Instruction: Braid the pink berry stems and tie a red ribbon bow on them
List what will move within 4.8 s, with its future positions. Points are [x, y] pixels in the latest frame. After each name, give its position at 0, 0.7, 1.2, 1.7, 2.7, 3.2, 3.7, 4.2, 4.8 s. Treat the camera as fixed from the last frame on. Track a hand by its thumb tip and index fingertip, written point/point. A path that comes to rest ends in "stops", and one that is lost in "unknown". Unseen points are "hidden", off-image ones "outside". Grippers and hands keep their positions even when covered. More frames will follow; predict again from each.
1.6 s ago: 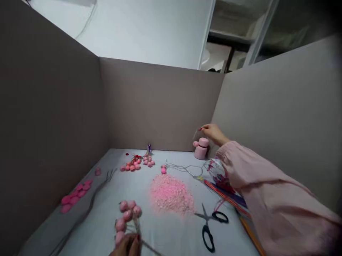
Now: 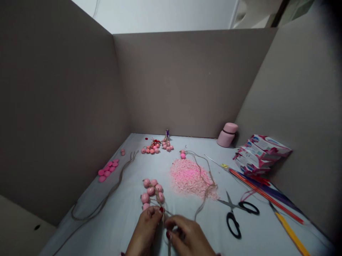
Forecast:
right hand: [170, 234]/[164, 230] [170, 211]/[169, 218] [166, 216]/[168, 227] [163, 232]/[160, 232] [173, 205]/[166, 197] [178, 221]/[180, 223] [252, 246]/[250, 251] [236, 224]/[241, 235] [178, 218]/[177, 215]

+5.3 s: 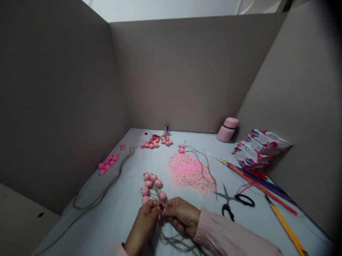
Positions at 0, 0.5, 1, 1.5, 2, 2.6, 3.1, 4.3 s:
braided bunch of pink berry stems: [154, 192] [155, 193] [156, 185] [158, 184] [157, 192] stops
pale pink berry on twine stem: [162, 196] [163, 197] [164, 197] [168, 192] [169, 194] [168, 196] stops
left hand: [165, 205]/[161, 211] [162, 219]/[165, 224] [163, 197]/[163, 189] [168, 190]/[168, 191] [164, 213]/[160, 208] [149, 230]/[147, 232] [130, 233]/[134, 222] [166, 211]/[161, 222]
right hand: [161, 212]/[165, 213] [160, 211]/[165, 213] [160, 216]/[165, 219] [162, 218]/[166, 219] [160, 214]/[165, 217] [161, 213]/[166, 214] [162, 216]/[167, 216] [169, 217]/[170, 218]

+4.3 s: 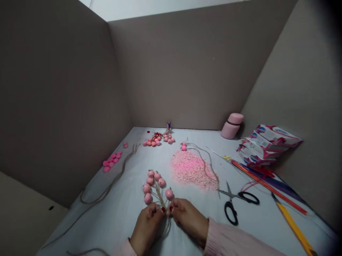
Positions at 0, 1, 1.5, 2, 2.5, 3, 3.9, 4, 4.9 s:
left hand: [167, 208]/[162, 217] [165, 212]/[163, 220] [163, 230]/[170, 230] [155, 216]/[158, 214] [167, 214]/[167, 223] [168, 212]/[166, 223] [166, 207]/[164, 225] [168, 211]/[168, 224] [168, 214]/[171, 222]
right hand: [170, 213]/[171, 214] [162, 217]/[167, 222] [162, 215]/[164, 222] [163, 217]/[170, 222] [166, 220]/[172, 225] unknown

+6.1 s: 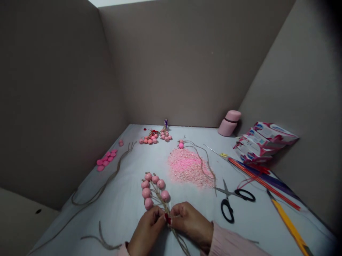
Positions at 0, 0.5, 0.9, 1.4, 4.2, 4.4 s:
hot pink berry on twine stem: [181, 146] [181, 146] [181, 146] [181, 146] [148, 153] [126, 200]
left hand: [167, 214]/[165, 222] [169, 211]/[169, 223] [170, 212]/[166, 225] [169, 210]/[165, 222] [154, 132]/[152, 138] [130, 162]/[126, 167]
right hand: [167, 223]/[171, 225] [174, 248]/outside [171, 219]/[169, 208] [248, 235]/[245, 227] [163, 222]/[164, 229] [165, 224]/[166, 227]

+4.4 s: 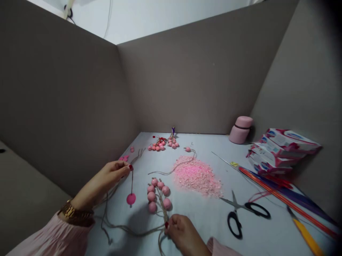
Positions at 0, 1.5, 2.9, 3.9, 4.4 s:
hot pink berry on twine stem: [131, 198] [144, 217] [146, 219] [156, 217] [159, 215]
left hand: [134, 165]/[132, 170] [160, 245]/[171, 236] [154, 229]/[162, 234] [163, 237]/[165, 218] [163, 239]/[166, 218]
right hand: [166, 228]/[167, 231] [162, 218]/[168, 232] [164, 223]/[168, 230] [163, 220]/[169, 238] [163, 230]/[169, 234]

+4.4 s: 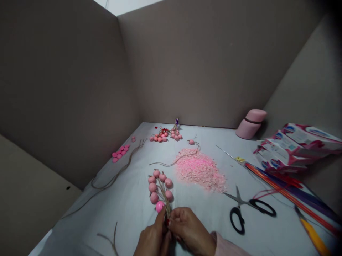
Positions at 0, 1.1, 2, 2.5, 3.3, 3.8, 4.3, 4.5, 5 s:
left hand: [164, 229]/[167, 208] [138, 222]/[143, 222] unknown
right hand: [164, 222]/[170, 226] [164, 219]/[170, 225] [172, 225]/[175, 228] [174, 228]/[178, 236] unknown

